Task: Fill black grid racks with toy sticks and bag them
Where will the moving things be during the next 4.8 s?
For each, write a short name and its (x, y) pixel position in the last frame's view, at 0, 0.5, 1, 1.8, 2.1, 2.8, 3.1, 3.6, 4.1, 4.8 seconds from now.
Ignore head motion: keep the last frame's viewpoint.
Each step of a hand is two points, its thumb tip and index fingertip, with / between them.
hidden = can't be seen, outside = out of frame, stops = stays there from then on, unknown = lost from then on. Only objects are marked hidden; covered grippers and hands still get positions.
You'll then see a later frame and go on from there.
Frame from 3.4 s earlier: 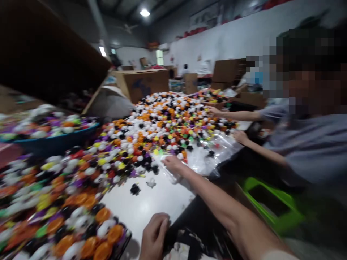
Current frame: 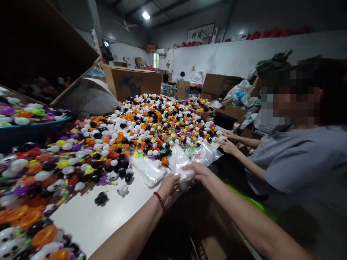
thick stack of clear plastic bags: (182, 163) (173, 162) (154, 151) (160, 160) (170, 159) (203, 84) (205, 150) stops
left hand: (182, 172)/(180, 173) (172, 155)/(176, 155) (149, 148)/(153, 145) (158, 159)/(159, 155) (167, 156)/(167, 152) (178, 153)/(177, 155) (176, 190)/(176, 195) (154, 203)/(154, 208) (154, 206)/(154, 209) (157, 200)/(157, 189)
right hand: (182, 168)/(180, 165) (177, 172)/(174, 167) (182, 172)/(175, 177) (182, 154)/(177, 155) (179, 155)/(179, 151) (203, 108)/(203, 106) (199, 130)/(195, 131) (142, 172)/(151, 162) (143, 163)/(146, 163) (136, 140)/(143, 144)

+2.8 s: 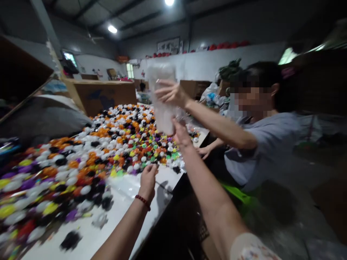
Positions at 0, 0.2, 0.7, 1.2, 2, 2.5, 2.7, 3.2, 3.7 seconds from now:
thick stack of clear plastic bags: (164, 97) (184, 154) stops
single clear plastic bag: hidden hidden hidden (122, 189) (123, 183) (127, 159) (129, 217) (133, 247) (139, 245)
left hand: (158, 164)/(159, 166) (161, 204)/(162, 209) (138, 226)/(139, 232) (138, 230)/(140, 233) (141, 222)/(141, 208) (141, 210)/(140, 198) (100, 218)/(123, 202) (122, 220)/(123, 216) (118, 221)/(122, 221)
right hand: (173, 117)/(173, 114) (175, 137)/(173, 138) (123, 193)/(134, 179) (123, 183)/(127, 181) (111, 159)/(121, 162) (110, 128)/(118, 141) (84, 228)/(111, 226) (149, 227)/(153, 223) unknown

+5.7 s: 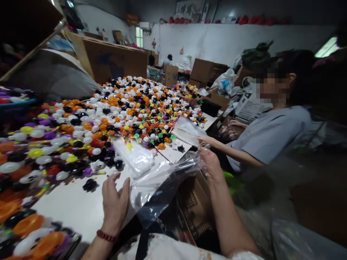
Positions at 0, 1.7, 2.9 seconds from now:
single clear plastic bag: (165, 186) (163, 183) (128, 189)
left hand: (135, 178)/(129, 173) (133, 187)/(128, 195) (119, 202)/(116, 177)
right hand: (196, 150)/(200, 155) (183, 157)/(188, 151) unknown

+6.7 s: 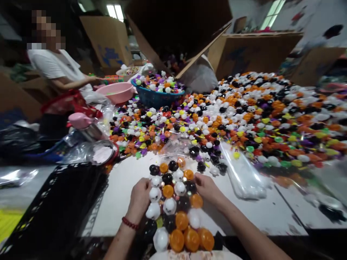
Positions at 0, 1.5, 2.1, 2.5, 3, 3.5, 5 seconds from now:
single clear plastic bag: (175, 157) (176, 179) (179, 177) (179, 178) (181, 177) (178, 181) (179, 202)
black grid rack filled with toy sticks: (175, 208) (179, 204) (181, 204) (180, 206) (181, 205) (182, 205) (182, 212)
left hand: (152, 182)/(152, 185) (149, 213)/(151, 217) (155, 220)/(153, 211) (158, 213)/(151, 200) (155, 204)/(158, 203) (149, 224)/(153, 224) (146, 251)/outside
right hand: (192, 183)/(193, 185) (206, 200)/(202, 199) (206, 199)/(202, 198) (205, 200)/(201, 197) (206, 200)/(200, 197) (211, 209)/(209, 209) (211, 224)/(223, 236)

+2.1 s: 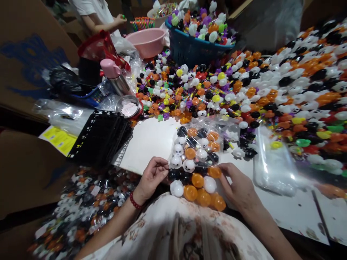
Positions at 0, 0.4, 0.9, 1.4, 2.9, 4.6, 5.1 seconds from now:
single clear plastic bag: (197, 146) (196, 147) (198, 146) (196, 148) (196, 172) hidden (179, 153)
black grid rack filled with toy sticks: (195, 168) (195, 168) (196, 168) (196, 169) (196, 168) hidden (176, 143)
left hand: (167, 171)/(166, 165) (170, 168)/(166, 156) (169, 160)/(171, 160) (161, 173)/(165, 174) (158, 189)/(158, 195) (139, 162)/(140, 163) (133, 108)/(131, 105)
right hand: (220, 172)/(216, 170) (219, 173)/(215, 170) (219, 173)/(214, 169) (223, 182)/(220, 181) (221, 193)/(231, 206) unknown

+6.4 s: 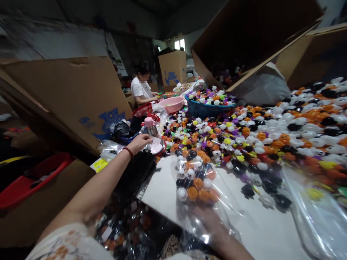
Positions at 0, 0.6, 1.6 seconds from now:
small white paper label: (152, 140) outside (196, 170)
left hand: (156, 139)/(151, 143) outside/(228, 248) (199, 228)/(209, 224)

